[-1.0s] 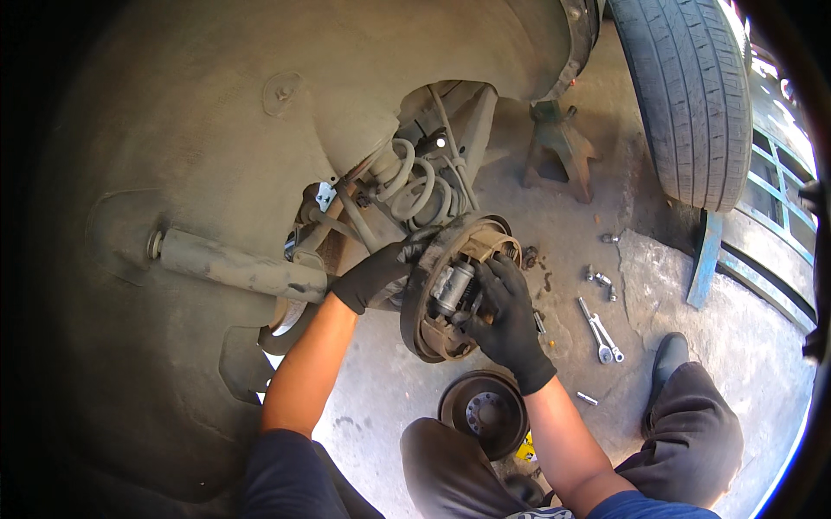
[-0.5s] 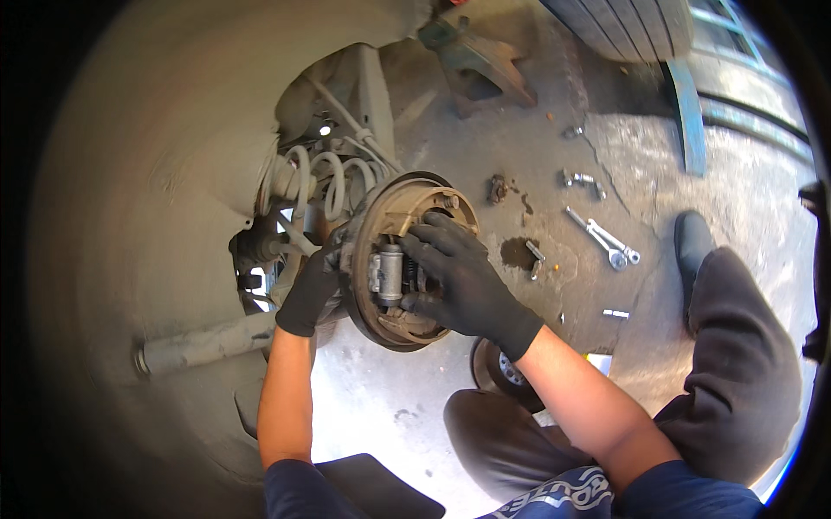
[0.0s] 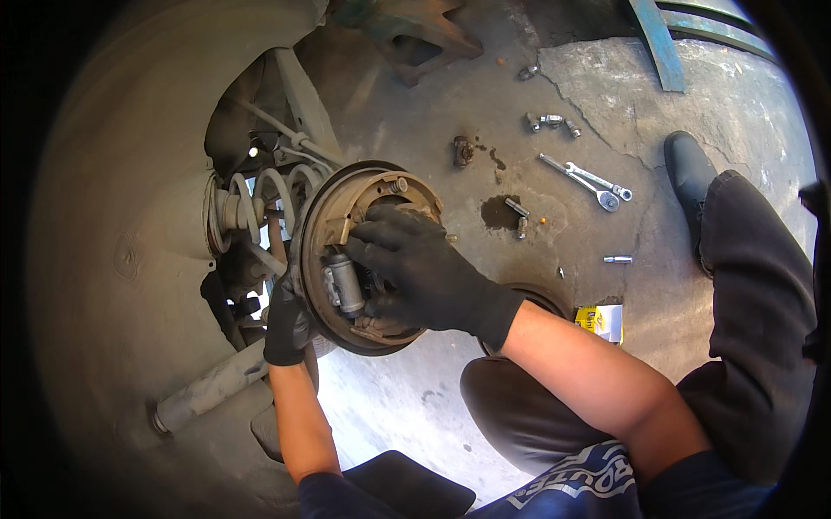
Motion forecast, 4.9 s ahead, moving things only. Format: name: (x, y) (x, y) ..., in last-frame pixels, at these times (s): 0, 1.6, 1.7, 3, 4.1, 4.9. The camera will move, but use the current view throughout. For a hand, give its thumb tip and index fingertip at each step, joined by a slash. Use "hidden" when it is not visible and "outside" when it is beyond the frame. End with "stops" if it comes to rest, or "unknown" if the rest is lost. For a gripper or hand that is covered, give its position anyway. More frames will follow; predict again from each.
left hand: (305, 286)/(312, 256) (300, 293)/(317, 260) (301, 292)/(316, 259) (337, 272)/(330, 231) (340, 265)/(341, 219) (345, 260)/(343, 211)
right hand: (376, 301)/(348, 243) (375, 308)/(352, 246) (376, 308)/(353, 246) (370, 281)/(369, 240) (391, 307)/(371, 236) (399, 296)/(371, 223)

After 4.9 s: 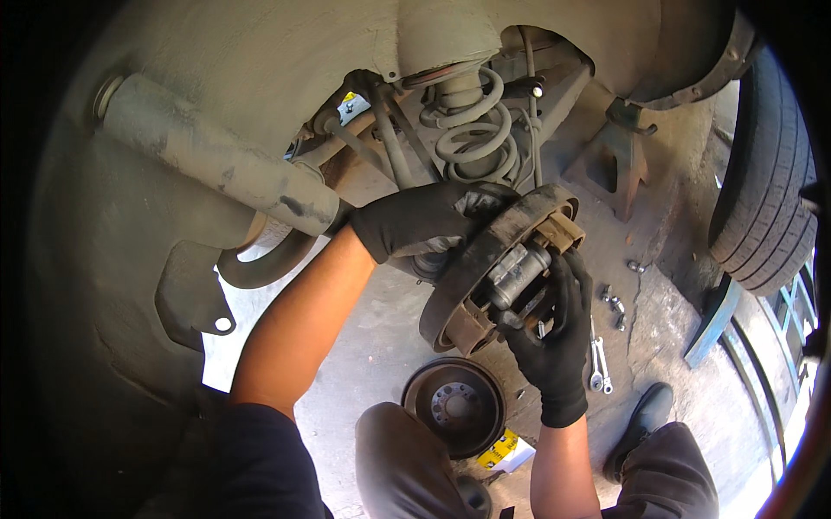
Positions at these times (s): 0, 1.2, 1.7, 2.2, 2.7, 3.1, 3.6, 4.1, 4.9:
silver combination wrench: (602, 365) (602, 365) (602, 365) (602, 365) (602, 365) (602, 365) (601, 356) (598, 359) (557, 299)
left hand: (488, 241)/(518, 209) (491, 240)/(522, 199) (490, 238)/(523, 192) (483, 235)/(508, 193) (468, 236)/(500, 194) (477, 239)/(514, 195) (474, 240)/(494, 195) (466, 200)/(484, 185) (377, 238)/(400, 192)
right hand: (498, 316)/(553, 254) (514, 309)/(554, 252) (503, 314)/(555, 256) (516, 322)/(567, 261) (591, 367)/(614, 359) (599, 358)/(620, 350) (583, 377)/(598, 373) (584, 375)/(594, 376) (549, 307)/(557, 312)

